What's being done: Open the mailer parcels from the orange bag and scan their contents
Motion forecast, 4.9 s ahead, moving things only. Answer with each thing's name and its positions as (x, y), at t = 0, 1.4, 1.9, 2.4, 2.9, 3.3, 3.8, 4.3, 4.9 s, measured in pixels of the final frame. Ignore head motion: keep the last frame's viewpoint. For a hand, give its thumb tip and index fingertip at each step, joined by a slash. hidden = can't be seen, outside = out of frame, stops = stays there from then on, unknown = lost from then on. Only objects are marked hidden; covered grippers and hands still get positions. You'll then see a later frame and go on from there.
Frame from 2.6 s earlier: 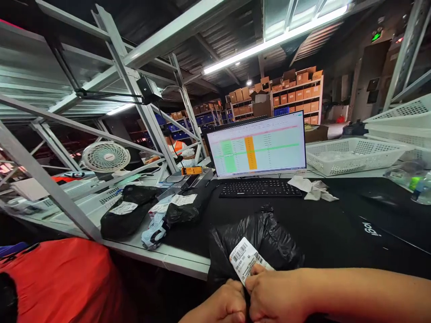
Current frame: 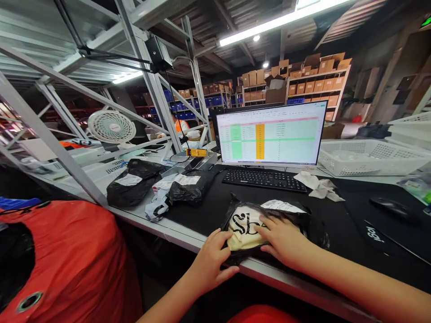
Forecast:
black plastic mailer: (276, 224) (277, 236) (280, 231) (223, 216) stops
white and yellow plastic garment bag: (249, 228) (296, 198) (292, 195) (288, 192) (279, 203) (284, 220) (282, 228) (285, 245) (284, 238)
lilac garment: hidden hidden hidden hidden hidden (287, 237) (285, 255) hidden hidden
beige bra: hidden hidden hidden hidden (274, 198) (279, 221) (285, 242) hidden hidden
left hand: (239, 269)/(231, 258) (243, 204)/(259, 189) (232, 213)/(236, 216) (260, 194)/(264, 189) (243, 197)/(242, 195) (258, 236)/(241, 195) (252, 229)/(247, 203) (275, 299)/(280, 257) (269, 268)/(271, 266)
right hand: (261, 249)/(252, 227) (320, 181)/(316, 184) unknown

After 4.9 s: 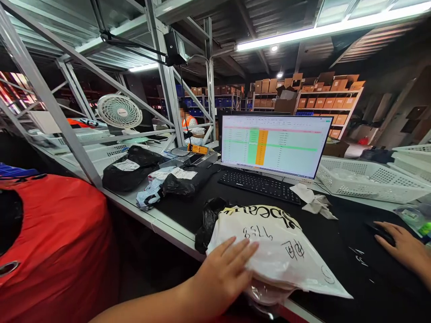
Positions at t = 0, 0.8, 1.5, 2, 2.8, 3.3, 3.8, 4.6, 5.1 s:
white and yellow plastic garment bag: (269, 249) (274, 229) (277, 229) (272, 220) (273, 220) (267, 211) (267, 205) (277, 226) (277, 211)
lilac garment: hidden (258, 260) (264, 259) (268, 245) (269, 231) hidden hidden (279, 187) (303, 166)
beige bra: hidden (270, 235) (271, 227) (272, 221) hidden hidden hidden hidden hidden
left hand: (248, 276)/(250, 275) (250, 238)/(263, 218) (266, 238)/(256, 225) (258, 230)/(258, 224) (253, 215)/(251, 221) (242, 217)/(254, 211) (236, 209)/(249, 196) (253, 238)/(245, 222) (265, 243)/(266, 216)

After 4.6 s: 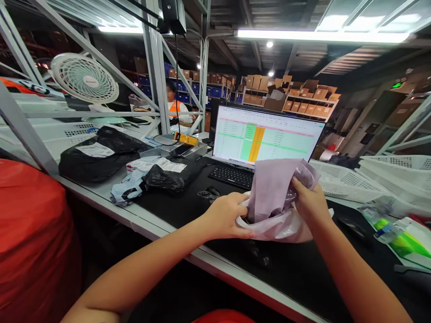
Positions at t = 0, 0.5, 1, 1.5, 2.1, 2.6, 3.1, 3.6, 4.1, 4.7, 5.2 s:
white and yellow plastic garment bag: (277, 226) (278, 211) (280, 210) (266, 221) (261, 232) (263, 231) (267, 202) (247, 201) (244, 202) (250, 214) (259, 213)
lilac garment: (279, 187) (303, 168) (284, 164) (264, 161) (240, 182) (245, 179) (249, 203) (245, 222) (237, 222) (252, 217) (264, 215)
beige bra: hidden hidden hidden hidden hidden hidden (244, 192) (247, 206) (260, 191) (273, 177) (291, 177)
left hand: (253, 238)/(244, 221) (265, 242)/(266, 216) (257, 215)/(257, 215) (240, 169)/(235, 174) (236, 192)/(230, 198) (236, 189)/(230, 195) (235, 192)/(235, 193) (232, 217)/(240, 209) (221, 211)/(233, 201) (223, 200)/(238, 182) (241, 201)/(246, 183)
right hand: (291, 177)/(292, 171) (323, 152)/(330, 150) unknown

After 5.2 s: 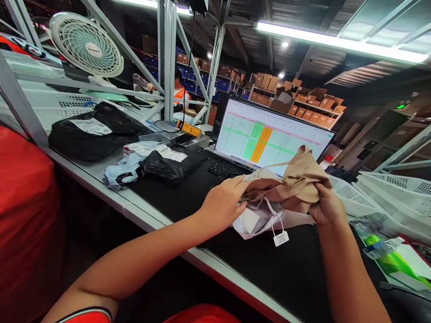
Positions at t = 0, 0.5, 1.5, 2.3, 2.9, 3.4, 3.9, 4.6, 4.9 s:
white and yellow plastic garment bag: (263, 217) (265, 218) (257, 194) (294, 206) (294, 206) (255, 202) (256, 201) (244, 192) (244, 192)
lilac garment: (266, 220) (267, 219) hidden hidden hidden (241, 206) (245, 205) (242, 209) (242, 209)
beige bra: (295, 184) (300, 183) (308, 181) (248, 233) (228, 235) (292, 186) (284, 188) (287, 205) (288, 207)
left hand: (243, 202)/(250, 183) (243, 200)/(251, 183) (265, 197)/(270, 198) unknown
right hand: (311, 182)/(311, 175) (317, 183)/(317, 177) (326, 182)/(325, 175) (245, 287)/(236, 263) (221, 310)/(210, 287) (307, 190)/(307, 184) (302, 188)/(305, 185) (306, 192)/(310, 190) (311, 192)/(313, 191)

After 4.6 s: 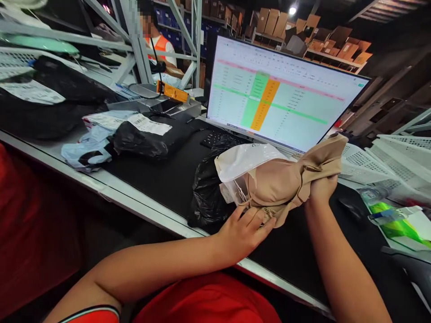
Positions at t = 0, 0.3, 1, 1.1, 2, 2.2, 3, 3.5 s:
white and yellow plastic garment bag: (242, 168) (242, 168) (242, 168) (242, 168) (270, 171) (269, 176) (246, 185) (237, 192)
beige bra: (293, 179) (294, 181) (297, 179) (298, 175) (246, 167) (242, 171) (212, 182) (204, 188)
left hand: (261, 228)/(274, 221) (258, 229)/(274, 223) (254, 228)/(271, 219) (253, 223)/(268, 211) (223, 183)/(229, 171) (217, 167)/(226, 158) (182, 165)/(193, 165) (238, 228)/(244, 215)
right hand: (317, 163)/(322, 161) (323, 163)/(324, 161) (350, 172)/(340, 156) unknown

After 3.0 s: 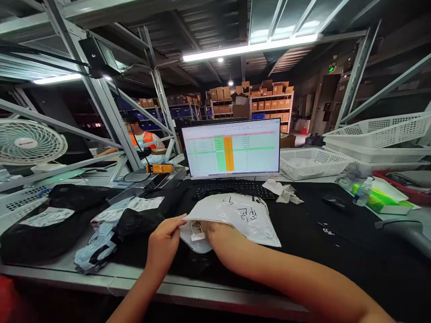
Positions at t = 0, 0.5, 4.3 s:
white and yellow plastic garment bag: (232, 220) (223, 228) (229, 242)
beige bra: (202, 229) (198, 237) hidden
left hand: (179, 225)/(188, 222) (234, 259)/(234, 245) (228, 230)/(221, 239)
right hand: (206, 256)/(212, 248) (264, 246)/(262, 248) (330, 204)/(330, 196)

